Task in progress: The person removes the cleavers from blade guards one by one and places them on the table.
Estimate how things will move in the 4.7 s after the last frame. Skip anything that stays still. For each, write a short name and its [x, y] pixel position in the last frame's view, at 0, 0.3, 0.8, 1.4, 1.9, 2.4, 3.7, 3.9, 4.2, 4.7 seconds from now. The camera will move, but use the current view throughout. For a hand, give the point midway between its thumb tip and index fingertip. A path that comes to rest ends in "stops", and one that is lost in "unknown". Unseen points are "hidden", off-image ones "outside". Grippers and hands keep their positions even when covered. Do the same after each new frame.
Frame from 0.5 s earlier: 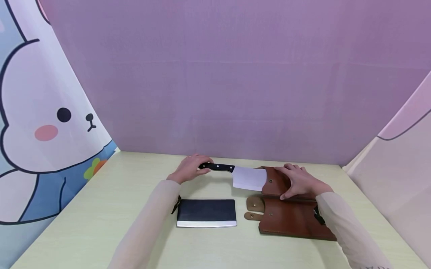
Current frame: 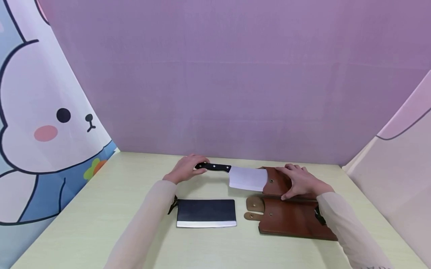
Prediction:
silver cleaver with black riveted handle: [240, 177] [239, 177] [236, 177] [234, 176] [232, 176] [231, 175] [226, 171] [223, 171] [219, 172] [211, 172]
left hand: [207, 167] [205, 167] [203, 167] [199, 167] [198, 166] [197, 165] [192, 162] [189, 162] [184, 164] [176, 165]
right hand: [278, 184] [278, 184] [280, 185] [280, 185] [282, 184] [285, 184] [286, 183] [284, 183] [281, 183] [275, 181]

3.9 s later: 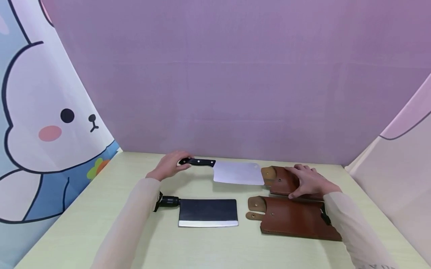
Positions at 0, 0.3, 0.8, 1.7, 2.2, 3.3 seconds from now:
silver cleaver with black riveted handle: [225, 171] [220, 172] [213, 172] [202, 175] [199, 178] [199, 180]
small brown leather blade guard: [288, 182] [285, 181] [279, 181] [276, 180] stops
left hand: [191, 162] [186, 163] [178, 165] [167, 168] [164, 171] [166, 174]
right hand: [286, 183] [283, 183] [277, 181] [272, 180] stops

